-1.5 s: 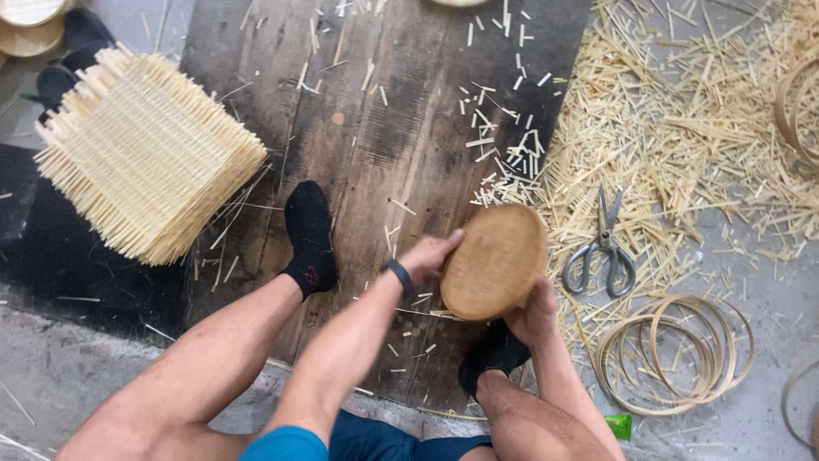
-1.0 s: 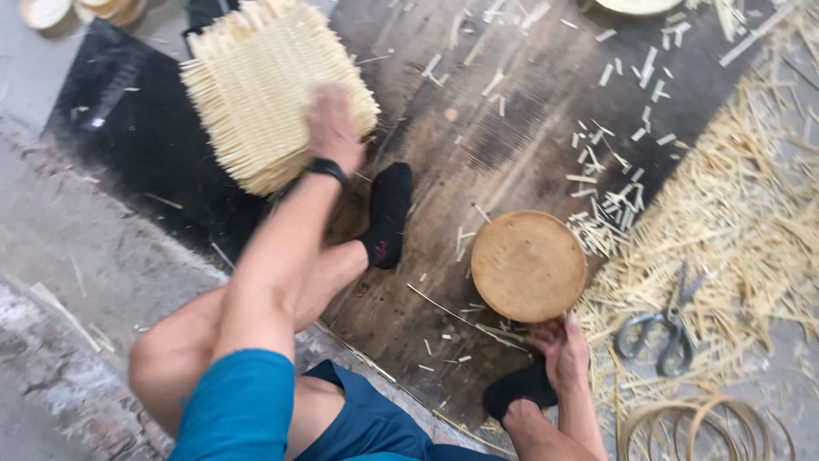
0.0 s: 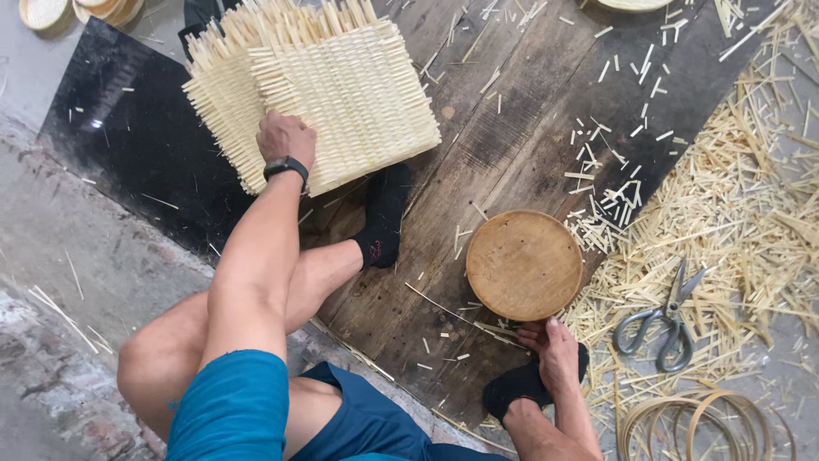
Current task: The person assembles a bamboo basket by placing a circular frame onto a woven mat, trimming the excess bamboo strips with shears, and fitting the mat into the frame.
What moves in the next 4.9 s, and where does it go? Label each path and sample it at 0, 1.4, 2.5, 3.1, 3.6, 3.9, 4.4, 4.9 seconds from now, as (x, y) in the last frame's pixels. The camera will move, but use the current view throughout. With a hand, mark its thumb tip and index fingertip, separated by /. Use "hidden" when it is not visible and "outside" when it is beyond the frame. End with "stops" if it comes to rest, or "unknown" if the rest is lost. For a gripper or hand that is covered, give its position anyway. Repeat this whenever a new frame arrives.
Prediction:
woven bamboo mat: hidden (529, 257) (509, 247) (545, 268) stops
thin bamboo ring: hidden hidden (737, 449) (675, 337) (604, 276) (629, 249) (559, 353) (558, 349)
left hand: (311, 132)/(303, 133) (482, 259)/(465, 199) (484, 305)/(482, 302) (584, 251)/(601, 271) (513, 227)/(514, 259) (521, 241)/(549, 250) (562, 274)/(581, 272) (561, 239)/(544, 290)
right hand: (553, 319)/(533, 320) (564, 297)/(572, 296) (694, 457)/(699, 457) outside/(776, 353) (739, 271)/(702, 289) (726, 281)/(686, 271) (580, 299)/(597, 287) (568, 284)/(583, 273)

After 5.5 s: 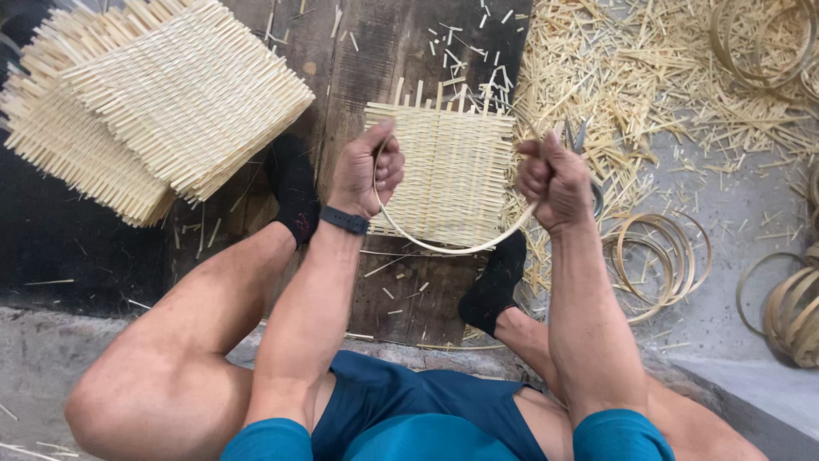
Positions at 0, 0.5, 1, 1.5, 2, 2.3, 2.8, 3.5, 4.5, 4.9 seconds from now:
woven bamboo mat: (438, 173) (438, 173) (438, 173) (438, 173) (438, 173) (438, 173) (433, 166) (432, 168) (429, 178) (419, 178)
thin bamboo ring: (458, 177) (442, 162) (433, 180) (436, 181) (437, 184) (435, 190) (436, 189) (433, 189) (428, 190) (417, 183)
left hand: (386, 121)/(387, 147) (372, 137)/(376, 140) (379, 172)/(378, 159) (384, 170)/(380, 162) (385, 177)/(382, 169) (385, 180)/(381, 172) (442, 145)/(439, 142) (443, 147)/(440, 143) (440, 136)/(430, 147) (426, 173)/(422, 125)
right hand: (558, 131)/(528, 149) (498, 167)/(506, 157) (483, 185)/(490, 173) (487, 183)/(495, 179) (489, 191)/(498, 187) (487, 198)/(494, 191) (397, 246)/(405, 202) (394, 244)/(402, 205) (459, 149)/(461, 172) (538, 159)/(524, 145)

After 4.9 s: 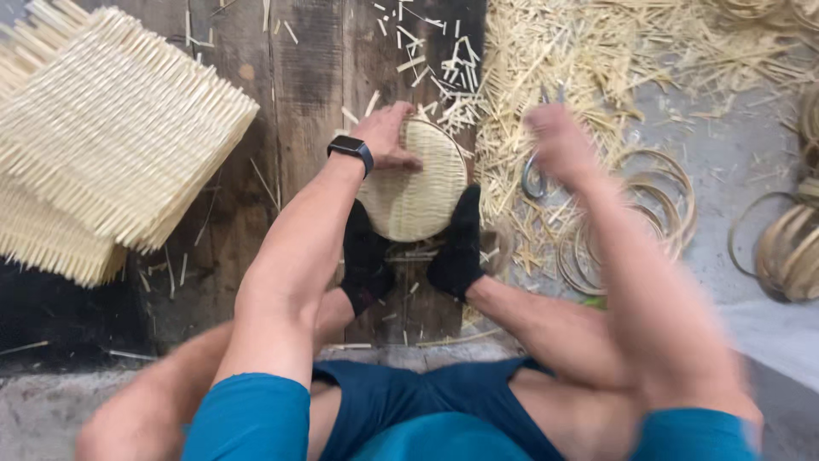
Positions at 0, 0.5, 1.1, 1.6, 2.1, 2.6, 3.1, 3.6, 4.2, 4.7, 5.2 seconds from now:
round wooden mold: hidden (431, 178) (428, 166) (439, 165) (442, 176) (444, 187) (446, 186) (448, 192) (451, 186) (454, 190) (444, 185)
woven bamboo mat: (409, 179) (426, 172) (424, 164) (435, 166) (437, 176) (441, 187) (446, 186) (445, 191) (449, 186) (452, 190) (444, 185)
thin bamboo ring: (409, 179) (428, 178) (428, 166) (439, 165) (442, 176) (444, 187) (446, 186) (448, 192) (451, 186) (454, 190) (444, 185)
metal shears: (540, 160) (540, 160) (568, 172) (565, 227) (528, 186) (511, 178) (510, 166) (520, 174) (512, 166) stops
left hand: (419, 164)/(410, 107) (398, 219)/(408, 204) (527, 246)/(543, 233) (473, 194)/(423, 128) (463, 203)/(448, 140) (462, 211)/(438, 156) (451, 229)/(459, 160) (442, 219)/(477, 172) (472, 201)/(448, 156) (466, 220)/(476, 176) (444, 232)/(473, 209)
right hand: (546, 134)/(529, 118) (563, 199)/(567, 195) (550, 209)/(573, 197) (542, 240)/(554, 241) (519, 213)/(543, 192) (514, 186)/(536, 181) (511, 183)/(534, 179) (524, 182)/(539, 178) (515, 186)/(535, 169) (523, 187)/(539, 167) (525, 184)/(540, 174)

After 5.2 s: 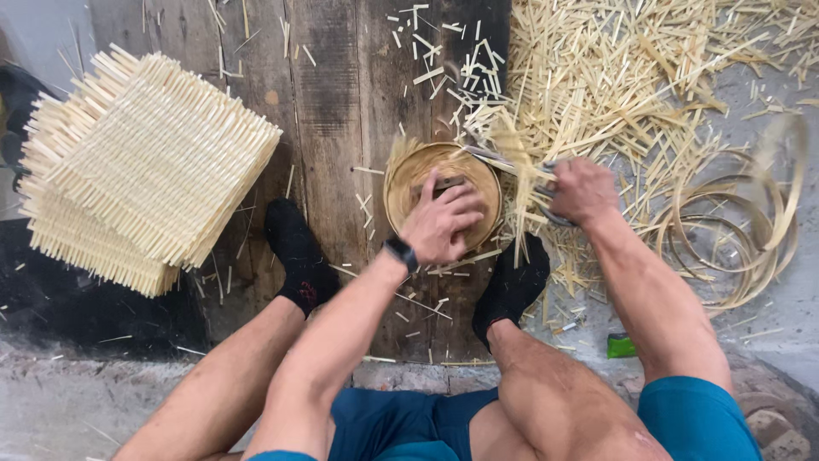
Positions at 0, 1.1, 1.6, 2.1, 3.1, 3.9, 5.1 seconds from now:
metal shears: (527, 173) (520, 183) (505, 170) (588, 154) (572, 154) stops
left hand: (452, 244)/(480, 220) (478, 203)/(438, 152) (471, 227)/(475, 177) (465, 209)/(469, 174) (446, 153)/(431, 145) (400, 159)/(396, 152) (415, 240)/(413, 226)
right hand: (547, 187)/(564, 176) (532, 187)/(556, 174) (524, 188)/(547, 166) (572, 182)/(594, 188) (561, 191)/(582, 181) (492, 215)/(500, 215) (488, 229)/(489, 237)

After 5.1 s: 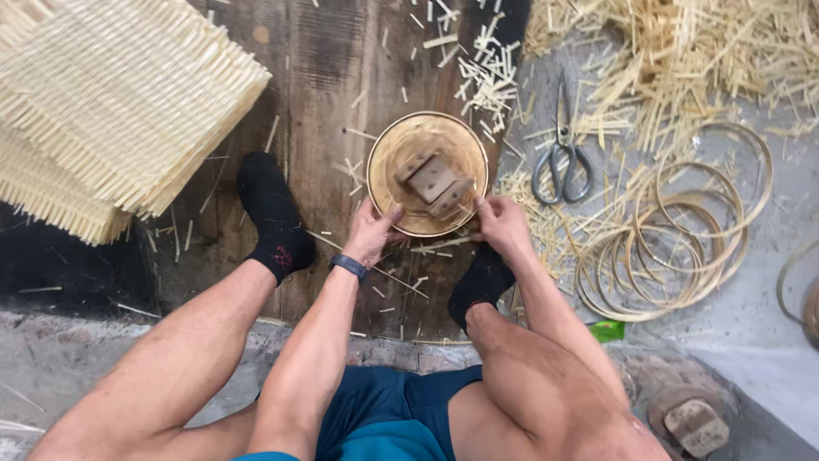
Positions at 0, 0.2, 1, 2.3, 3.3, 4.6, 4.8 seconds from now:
round wooden mold: (429, 175) (461, 185) (478, 191) (429, 144) (428, 153) hidden hidden
woven bamboo mat: (429, 175) (458, 169) (400, 178) hidden hidden hidden hidden
thin bamboo ring: (429, 175) (459, 171) (400, 178) hidden hidden hidden hidden
woven bamboo mat: hidden hidden (109, 82) (93, 40) (320, 48) (433, 134) (435, 132)
thin bamboo ring: hidden hidden hidden (634, 183) (634, 183) (634, 183) (657, 182)
left hand: (397, 203)/(396, 189) (421, 214)/(415, 178) (353, 201)/(356, 205) (2, 11)/outside (186, 49)/(189, 55) (412, 207)/(444, 158) (423, 208)/(449, 153)
right hand: (472, 200)/(470, 209) (491, 198)/(473, 183) (513, 208)/(500, 185) (465, 176)/(468, 158) (509, 161)/(494, 155) (573, 212)/(602, 198) (613, 210)/(618, 213)

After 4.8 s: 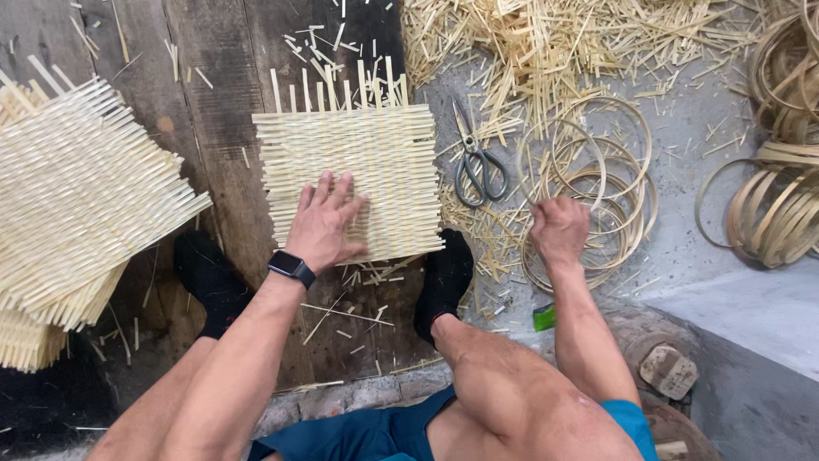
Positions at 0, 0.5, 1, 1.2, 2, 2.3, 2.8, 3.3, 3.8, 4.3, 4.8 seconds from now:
woven bamboo mat: (351, 179) (351, 172) (351, 172) (351, 172) (351, 172) (351, 172) (351, 172) (351, 172) (367, 173) (348, 174) (345, 170)
thin bamboo ring: (563, 169) (445, 169) (400, 174) (393, 156) (361, 172) (362, 169) (366, 171) (370, 183) (378, 187) (367, 184) (361, 182)
left hand: (360, 251)/(369, 195) (303, 157)/(335, 145) (267, 176)/(295, 189) (263, 175)/(284, 189) (293, 189)/(282, 176) (301, 186)/(292, 179) (305, 191)/(299, 184) (304, 197)/(294, 191) (340, 133)/(346, 131) (339, 114)/(338, 116) (348, 113)/(348, 109)
right hand: (532, 204)/(537, 205) (509, 190)/(492, 174) (499, 112)/(467, 154) (474, 117)/(466, 152) (414, 170)/(417, 160) (415, 164)/(418, 157) (416, 166)/(421, 159) (415, 175)/(422, 163) (335, 238)/(322, 200) (365, 122)/(364, 114) (361, 117)/(361, 116)

